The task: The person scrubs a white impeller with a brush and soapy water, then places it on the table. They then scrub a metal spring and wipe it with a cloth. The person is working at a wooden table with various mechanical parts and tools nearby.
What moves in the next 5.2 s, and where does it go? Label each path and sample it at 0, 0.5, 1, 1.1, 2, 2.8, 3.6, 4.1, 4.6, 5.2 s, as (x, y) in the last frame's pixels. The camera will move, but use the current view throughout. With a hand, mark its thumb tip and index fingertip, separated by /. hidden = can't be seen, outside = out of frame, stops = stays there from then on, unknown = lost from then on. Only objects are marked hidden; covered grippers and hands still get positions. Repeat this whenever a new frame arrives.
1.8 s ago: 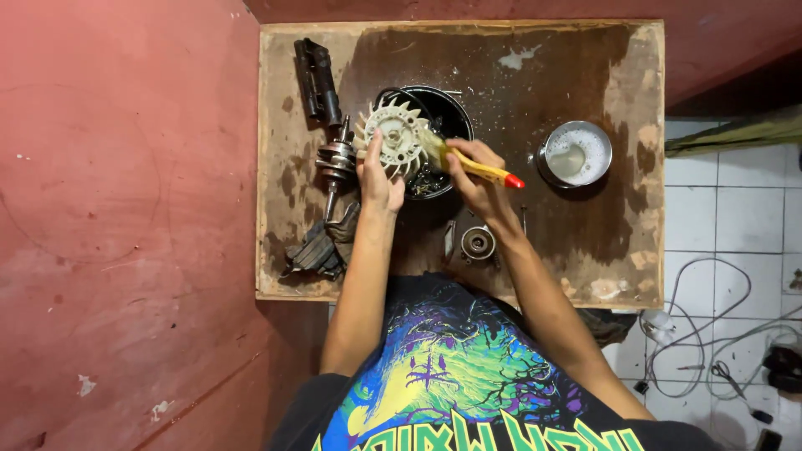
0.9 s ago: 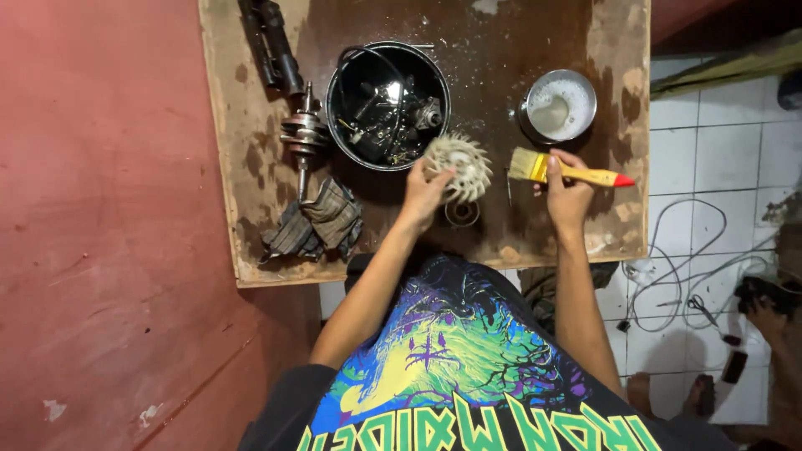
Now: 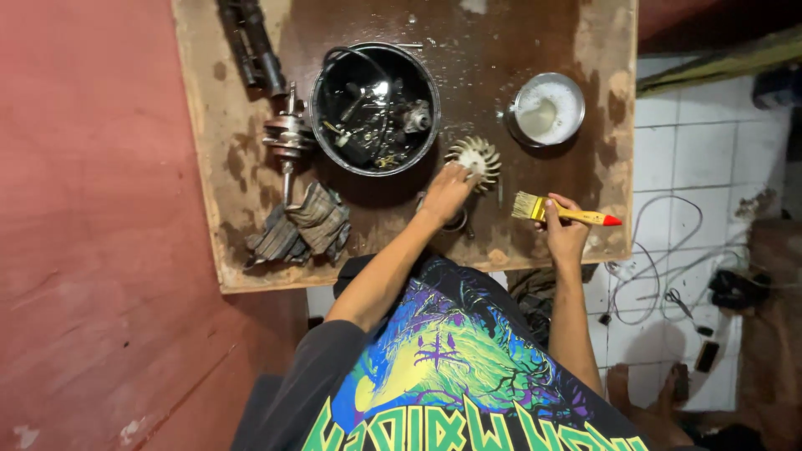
yellow paintbrush with red tip: (565, 213) (525, 197) (537, 201) (537, 201) (566, 159) (575, 125) (389, 118) (385, 121) (373, 133) (379, 130)
metal spring with hooked ends: hidden hidden hidden hidden (344, 131) (326, 128) (353, 135) (348, 129) (355, 128) (355, 129)
left hand: (469, 186)/(477, 175) (356, 128)/(354, 118) (345, 107)/(346, 107) (348, 115)/(350, 116) (351, 127)/(352, 139) (324, 127)/(324, 128) (343, 123)/(360, 126) (336, 120)/(353, 124) (343, 114)/(358, 118) (345, 114)/(365, 120)
right hand: (548, 202)/(549, 196) (512, 187)/(511, 181) (523, 189)/(521, 186) (522, 189)/(520, 185) (557, 144)/(556, 142) (561, 116)/(565, 115) (375, 123)/(370, 106) (371, 129)/(365, 121) (367, 132)/(365, 116) (370, 128)/(368, 112)

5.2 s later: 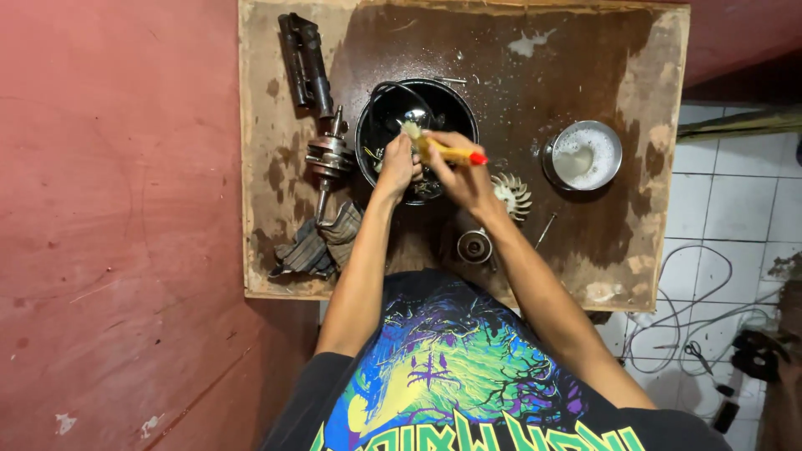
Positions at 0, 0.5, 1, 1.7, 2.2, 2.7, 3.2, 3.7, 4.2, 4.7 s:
yellow paintbrush with red tip: (445, 150) (460, 151) (468, 117) (471, 114) (459, 120) (467, 119) (441, 137) (480, 117) (455, 115) (440, 136)
metal spring with hooked ends: (412, 147) (411, 140) (420, 142) (411, 132) (407, 132) (406, 137) (405, 140) (409, 137) (412, 126) (408, 117)
left hand: (405, 131)/(422, 139) (396, 113)/(419, 118) (415, 114)/(437, 114) (400, 106)/(428, 107) (394, 106)/(414, 115) (395, 111)/(417, 121) (391, 110)/(412, 126) (396, 109)/(415, 111) (396, 99)/(428, 90) (397, 101)/(412, 94)
right hand: (437, 148)/(437, 133) (447, 148)/(446, 142) (447, 118)/(444, 113) (448, 120)/(448, 110) (435, 124)/(437, 118) (432, 125)/(431, 111) (421, 138)/(421, 125) (446, 112)/(443, 107) (431, 118)/(430, 114) (418, 139)/(417, 135)

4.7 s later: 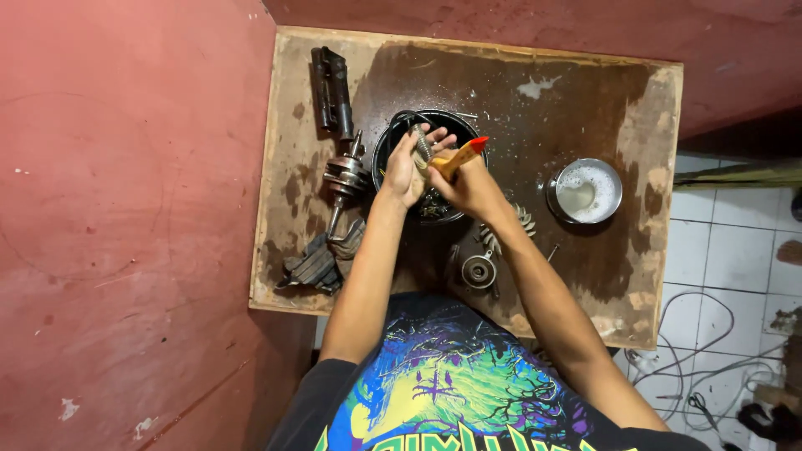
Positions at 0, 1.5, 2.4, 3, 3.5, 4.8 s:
yellow paintbrush with red tip: (454, 162) (478, 149) (475, 153) (461, 190) (506, 161) (472, 156)
metal spring with hooked ends: (422, 147) (423, 155) (424, 158) (406, 152) (402, 143) (423, 164)
left hand: (414, 131)/(427, 127) (415, 138)/(420, 152) (421, 141)/(426, 155) (387, 125)/(408, 133) (393, 134)/(393, 134) (411, 151)/(429, 175)
right hand: (434, 163)/(433, 160) (457, 149)/(457, 143) (456, 153)/(451, 135) (442, 193)/(438, 181) (482, 155)/(478, 146) (454, 156)/(450, 143)

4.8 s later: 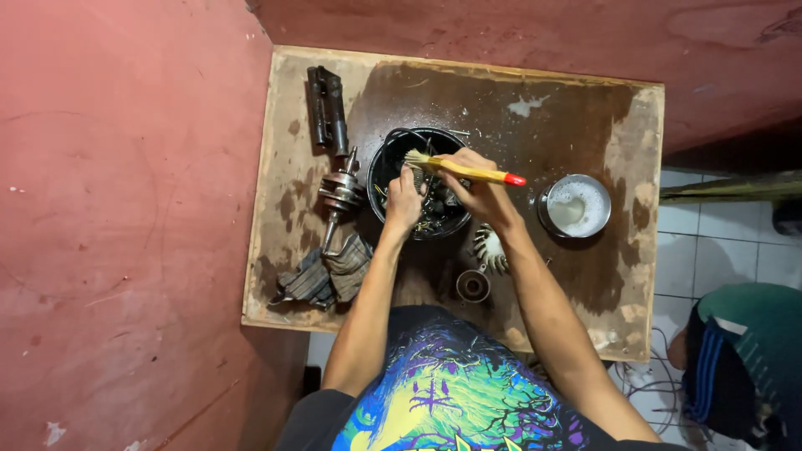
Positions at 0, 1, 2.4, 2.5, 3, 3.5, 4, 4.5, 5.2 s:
yellow paintbrush with red tip: (464, 169) (471, 183) (595, 220) (599, 221) (590, 218) (598, 215) (616, 220) (591, 216) (458, 188)
metal spring with hooked ends: (416, 177) (423, 185) (413, 195) (412, 195) (409, 196) (406, 195) (412, 196) (423, 188) (423, 180)
left hand: (405, 164)/(423, 188) (415, 172)/(427, 186) (411, 184)/(414, 180) (410, 184)/(414, 181) (405, 185)/(419, 186) (401, 187)/(417, 190) (406, 188)/(423, 192) (416, 183)/(430, 185) (410, 169)/(431, 177)
right hand: (446, 170)/(442, 157) (458, 172)/(456, 155) (585, 221)/(598, 223) (586, 217)/(598, 223) (574, 215)/(584, 217) (577, 213)/(587, 217) (604, 212)/(611, 207) (584, 203)/(586, 197) (432, 192)/(434, 181)

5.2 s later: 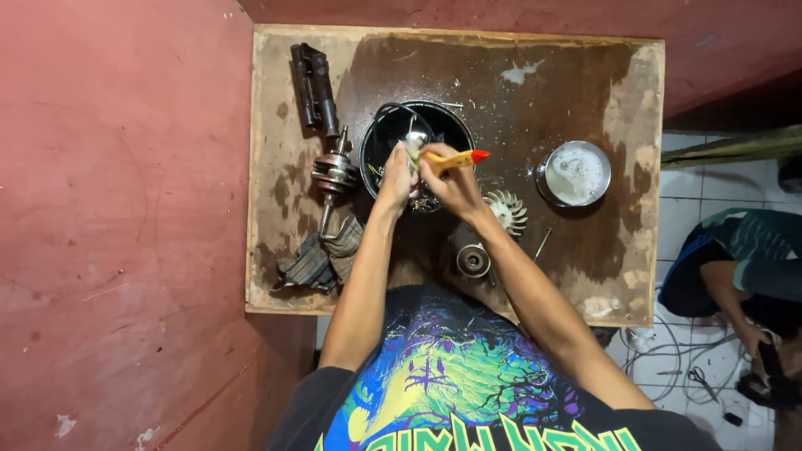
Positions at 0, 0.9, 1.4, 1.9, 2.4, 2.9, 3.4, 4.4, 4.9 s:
yellow paintbrush with red tip: (447, 159) (444, 176) (460, 149) (458, 158) (483, 141) (467, 133) (462, 145) (460, 152) (465, 143)
metal spring with hooked ends: (412, 154) (410, 173) (412, 167) (412, 158) (426, 166) (423, 156) (420, 157) (415, 154) (417, 168)
left hand: (399, 144)/(421, 150) (392, 148)/(402, 156) (399, 146)/(417, 144) (403, 142)/(411, 139) (423, 151)/(436, 158) (417, 134)/(441, 131) (411, 138)/(439, 135) (403, 142)/(417, 153) (409, 146)/(427, 169)
right hand: (421, 165)/(423, 154) (421, 188)/(422, 179) (441, 145)/(446, 140) (437, 164)/(438, 155) (456, 130)/(460, 123) (446, 127)/(449, 117) (433, 149)/(433, 139) (442, 158)/(442, 151) (430, 140)/(434, 128)

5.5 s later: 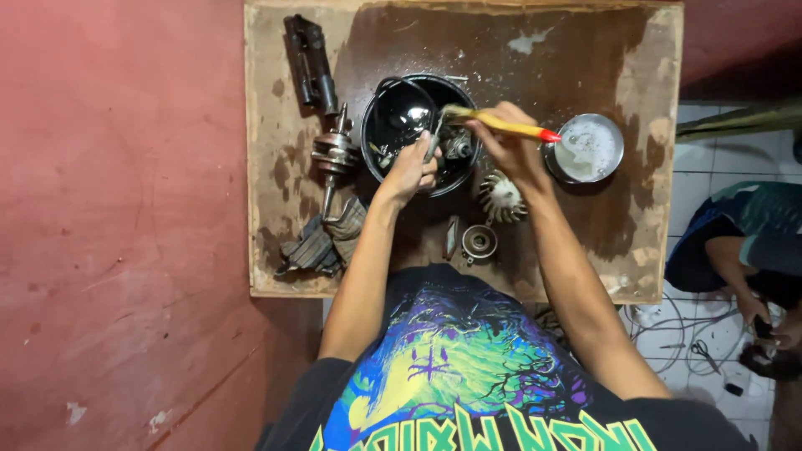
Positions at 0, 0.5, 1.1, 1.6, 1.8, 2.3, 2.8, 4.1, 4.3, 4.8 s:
yellow paintbrush with red tip: (500, 123) (550, 248) (515, 224) stops
metal spring with hooked ends: (431, 147) (406, 144) (387, 132) (366, 118) (390, 128) (373, 137) (380, 140) hidden hidden hidden
brownish-grey cloth rag: (346, 229) (363, 238) (382, 249) (334, 205) (372, 146) (372, 159) (343, 176) (366, 120) (362, 140) (361, 151)
left hand: (423, 132)/(437, 156) (410, 138)/(411, 134) (387, 117)/(395, 126) (366, 118)/(375, 118) (388, 131)/(398, 126) (402, 137)/(381, 133) (412, 143)/(399, 142) (394, 142)/(393, 128) (418, 135)/(403, 115) (358, 112)/(373, 133)
right hand: (471, 125)/(474, 119) (532, 256)/(547, 254) (378, 218)/(371, 205) (398, 186)/(404, 169) (412, 136)/(427, 117) (439, 146)/(449, 151) (410, 191)/(397, 167) (437, 112)/(428, 119) (399, 136)/(394, 143) (392, 157)/(400, 166)

